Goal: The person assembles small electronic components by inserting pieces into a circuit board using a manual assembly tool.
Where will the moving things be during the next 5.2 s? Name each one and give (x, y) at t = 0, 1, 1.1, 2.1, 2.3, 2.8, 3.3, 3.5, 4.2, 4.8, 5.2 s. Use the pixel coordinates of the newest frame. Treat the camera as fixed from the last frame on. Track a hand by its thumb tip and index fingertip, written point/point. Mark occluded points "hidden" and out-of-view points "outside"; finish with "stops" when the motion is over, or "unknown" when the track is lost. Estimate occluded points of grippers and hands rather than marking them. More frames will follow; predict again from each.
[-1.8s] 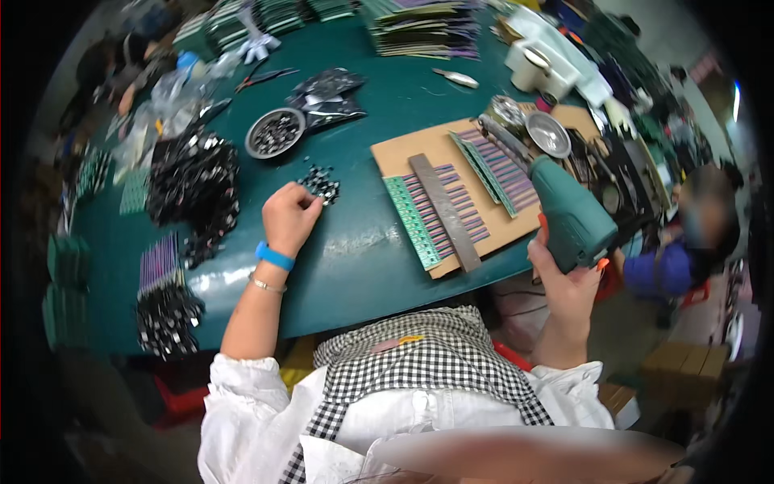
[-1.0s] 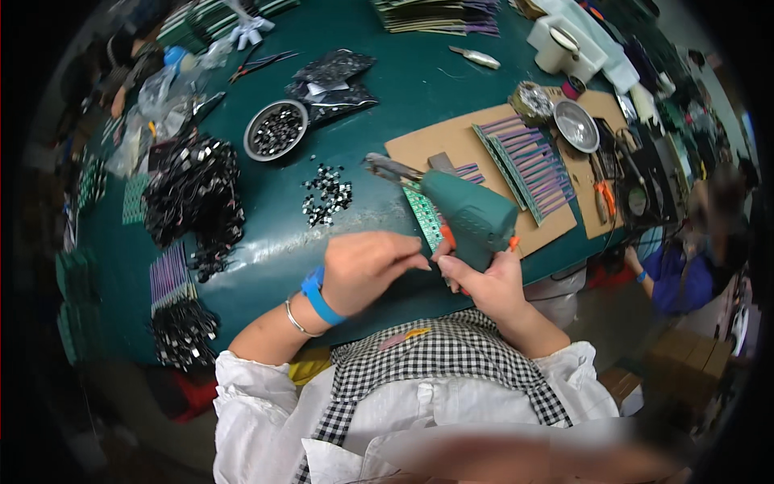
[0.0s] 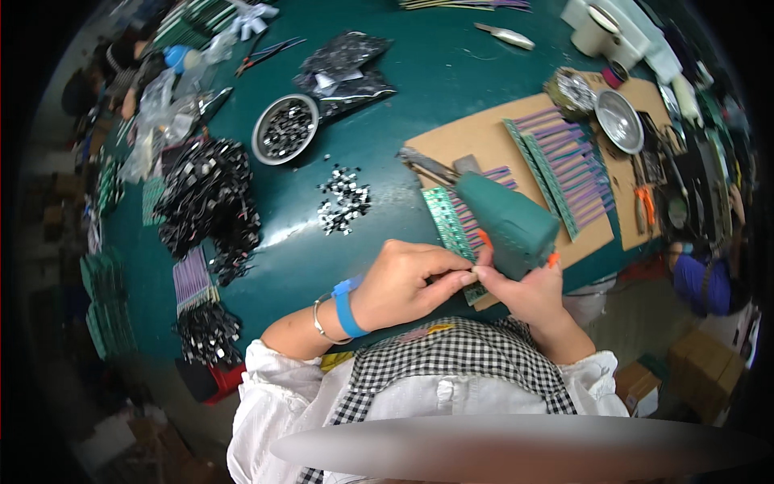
green soldering gun: (498, 215) (492, 216) (496, 217) (566, 233) (559, 231) (557, 232) (554, 232) (555, 231) (559, 235) (582, 217) (662, 209)
small black electronic component: (472, 271) (467, 267) (470, 266) (425, 194) stops
left hand: (469, 277)/(468, 269) (463, 275)/(462, 273) (463, 273)/(464, 273) (422, 197)/(421, 205) stops
right hand: (480, 268)/(488, 247) (477, 267)/(481, 251) (479, 267)/(484, 251) (543, 287)/(552, 239) (532, 289)/(543, 240) (528, 293)/(536, 248) (526, 296)/(533, 254) (526, 293)/(533, 251) (529, 297)/(536, 256) (555, 277)/(556, 237) (633, 254)/(633, 207)

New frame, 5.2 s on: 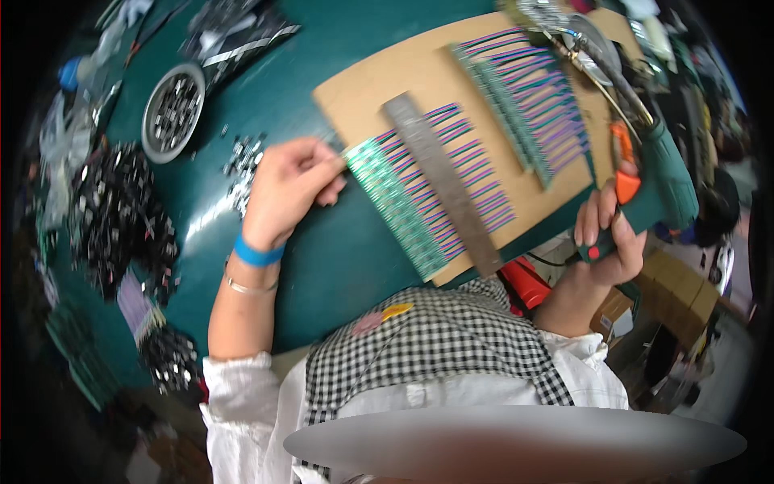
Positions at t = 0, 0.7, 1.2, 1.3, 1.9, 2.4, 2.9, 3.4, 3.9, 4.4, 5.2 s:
green soldering gun: (663, 167) (668, 168) (616, 178) (614, 181) (495, 164) (448, 196) (467, 175) (550, 167) (540, 210) (538, 206) (529, 205)
small black electronic component: hidden hidden hidden hidden hidden (417, 284) (423, 267) (355, 173) stops
left hand: (342, 161)/(342, 168) (274, 131)/(275, 136) (288, 160)/(275, 161) (283, 164)/(273, 163) (411, 265)/(389, 236) (424, 296)/(399, 262) (418, 280)/(417, 266) (348, 177)/(354, 185) (356, 173)/(358, 188) stops
right hand: (627, 218)/(623, 156) (626, 192)/(625, 179) (570, 231)/(573, 176) (567, 236)/(571, 179) (452, 255)/(456, 204) (431, 277)/(435, 259) (437, 255)/(444, 237) (506, 250)/(517, 178) (506, 281)/(512, 220) (502, 279)/(509, 223) (496, 281)/(499, 237)

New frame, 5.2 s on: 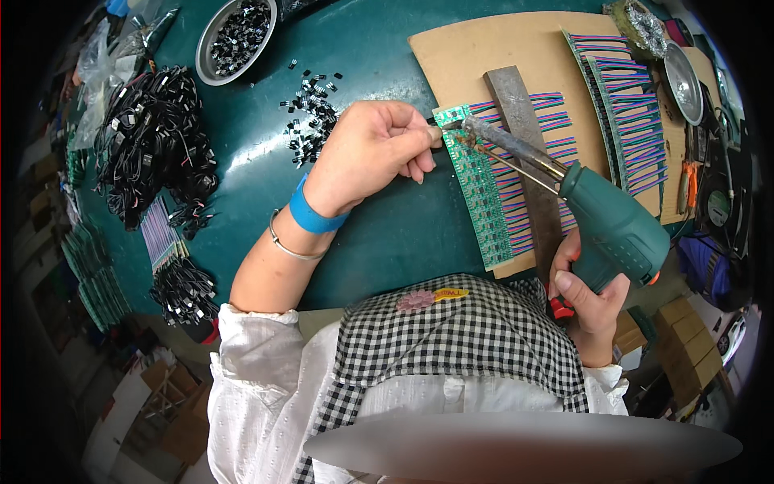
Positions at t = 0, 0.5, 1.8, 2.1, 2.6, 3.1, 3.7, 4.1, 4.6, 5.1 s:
green soldering gun: (605, 215) (606, 221) (626, 213) (686, 225) (723, 204) (706, 224) (673, 215) (653, 213) (612, 209) (575, 211)
left hand: (436, 131)/(434, 147) (435, 128)/(435, 145) (435, 128)/(435, 143) (439, 131)/(438, 143) (426, 130)/(427, 146) (345, 95)/(336, 88) (364, 97)/(354, 90) (431, 168)/(450, 155) (501, 321)/(530, 323) (494, 282)/(494, 273)
right hand: (555, 283)/(569, 239) (556, 283)/(571, 239) (580, 277)/(588, 225) (632, 276)/(641, 208) (688, 196)/(700, 190) (656, 252)/(666, 202) (617, 263)/(629, 200) (589, 279)/(599, 206) (539, 305)/(557, 221) (514, 261)/(528, 205)

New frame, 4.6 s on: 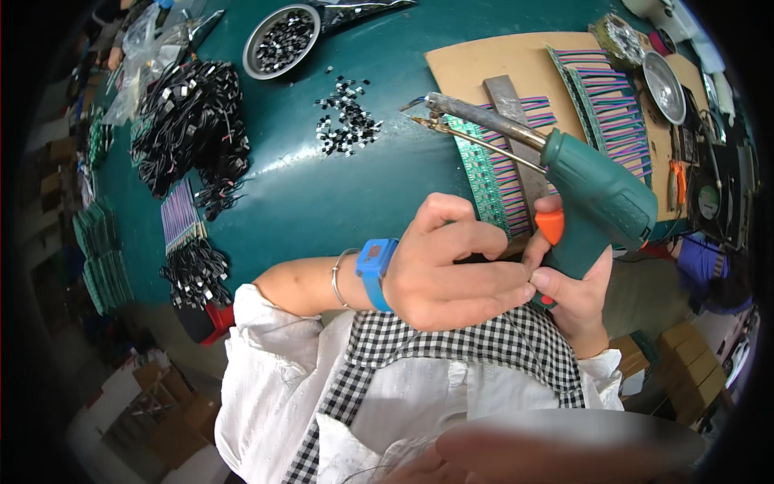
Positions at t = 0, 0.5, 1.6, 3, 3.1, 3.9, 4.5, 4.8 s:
green soldering gun: (593, 181) (563, 193) (605, 220) (601, 222) (600, 222) (623, 212) (627, 217) (605, 192)
small black electronic component: hidden (503, 241) (455, 140) (453, 140) stops
left hand: (501, 286)/(527, 281) (494, 253)/(494, 246) (450, 143)/(448, 157) (449, 143)/(449, 154) (449, 143)/(449, 154) (429, 136)/(433, 143) (379, 116)/(372, 112) (475, 210)/(485, 190)
right hand: (535, 271)/(547, 198) (512, 241)/(521, 186) (558, 275)/(571, 225) (554, 273)/(565, 241) (554, 274)/(565, 242) (580, 261)/(588, 214) (583, 271)/(591, 216) (543, 254)/(564, 194)

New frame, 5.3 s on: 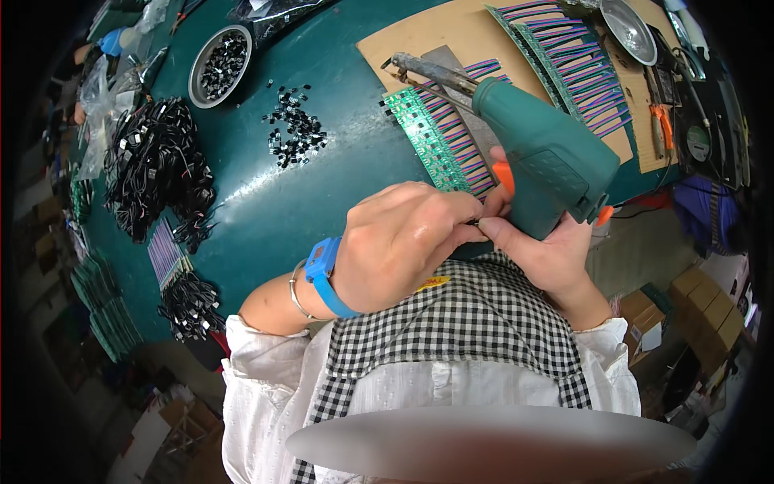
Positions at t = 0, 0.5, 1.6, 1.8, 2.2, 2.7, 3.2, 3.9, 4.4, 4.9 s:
green soldering gun: (536, 136) (541, 137) (586, 185) (582, 186) (582, 187) (578, 190) (579, 197) (610, 176) (618, 179) (618, 186)
small black electronic component: (476, 223) (475, 223) (405, 136) stops
left hand: (476, 234)/(473, 211) (464, 232)/(465, 225) (403, 139)/(405, 150) stops
right hand: (487, 217)/(495, 199) (490, 219)/(500, 150) (544, 243)/(555, 197) (543, 242)/(552, 198) (543, 248)/(551, 199) (539, 255)/(548, 214) (536, 256)/(548, 222) (569, 244)/(571, 186) (578, 251)/(576, 188) (577, 251)/(579, 191)

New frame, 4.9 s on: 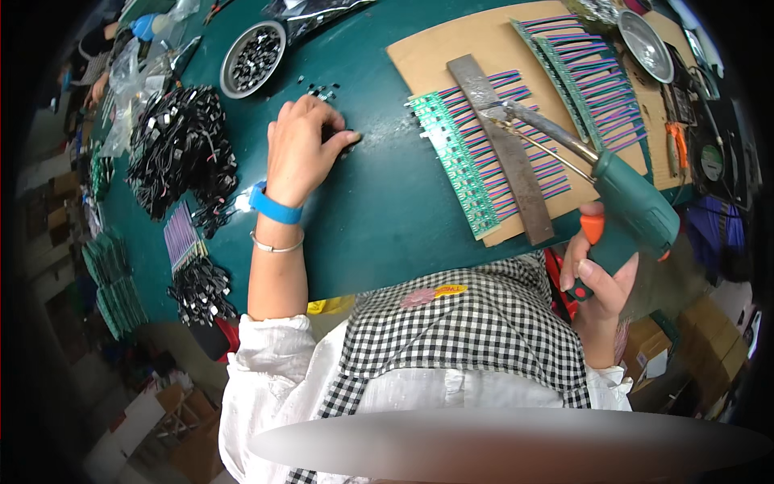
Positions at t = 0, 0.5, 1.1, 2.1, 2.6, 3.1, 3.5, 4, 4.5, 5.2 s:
green soldering gun: (630, 197) (608, 193) (607, 179) (553, 158) (579, 165) (605, 203) (596, 214) (599, 212) (589, 211) (598, 221)
small black electronic component: hidden hidden (400, 134) (439, 175) (456, 195) (432, 151) stops
left hand: (350, 131)/(337, 130) (345, 154)/(337, 145) (386, 142)/(388, 130) (487, 249)/(504, 227) (447, 197)/(450, 197) (425, 150)/(426, 159) stops
right hand: (588, 260)/(593, 202) (574, 255)/(578, 200) (559, 246)/(569, 184) (506, 233)/(516, 219) (524, 241)/(538, 176) (567, 262)/(576, 205) (553, 276)/(563, 219) (556, 273)/(567, 221) (552, 266)/(565, 227) (551, 273)/(564, 253)

